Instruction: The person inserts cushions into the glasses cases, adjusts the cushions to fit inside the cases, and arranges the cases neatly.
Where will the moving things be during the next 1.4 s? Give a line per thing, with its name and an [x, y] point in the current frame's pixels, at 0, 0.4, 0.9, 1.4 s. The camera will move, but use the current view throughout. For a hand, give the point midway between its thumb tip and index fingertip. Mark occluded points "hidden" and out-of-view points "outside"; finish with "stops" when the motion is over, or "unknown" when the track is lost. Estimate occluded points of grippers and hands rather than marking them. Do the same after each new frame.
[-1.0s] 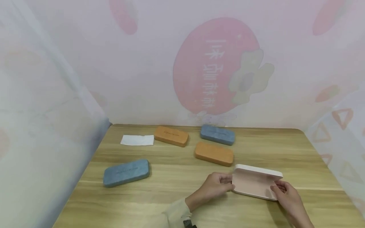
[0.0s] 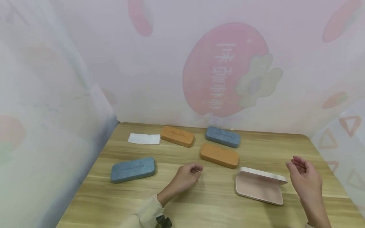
left hand: [195, 170] [176, 163] [156, 153] unknown
right hand: [281, 158] [246, 147] [186, 155] unknown

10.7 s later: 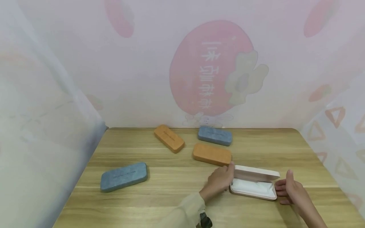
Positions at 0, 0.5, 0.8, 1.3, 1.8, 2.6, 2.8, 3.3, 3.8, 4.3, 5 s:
white glasses case: [254, 182] [254, 183] [254, 184] [254, 185] [253, 186] [249, 186] [245, 187] [240, 187] [231, 187] [222, 186] [224, 186]
left hand: [225, 169] [227, 169] [226, 171] [226, 176] [224, 184] [221, 180] [218, 181] [211, 182] [202, 182] [194, 181] [198, 183]
right hand: [273, 176] [266, 176] [266, 178] [266, 181] [266, 183] [262, 183] [258, 182] [251, 182] [242, 183] [233, 183] [236, 181]

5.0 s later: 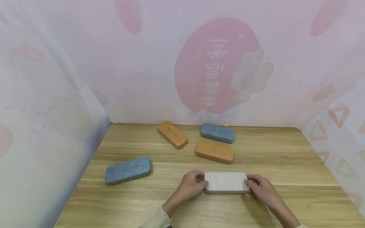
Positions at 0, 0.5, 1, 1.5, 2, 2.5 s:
white glasses case: [226, 182] [236, 182] stops
left hand: [200, 179] [208, 181] [159, 170] [118, 170] [104, 173] unknown
right hand: [238, 178] [247, 174] [237, 153] [182, 156] [146, 165] unknown

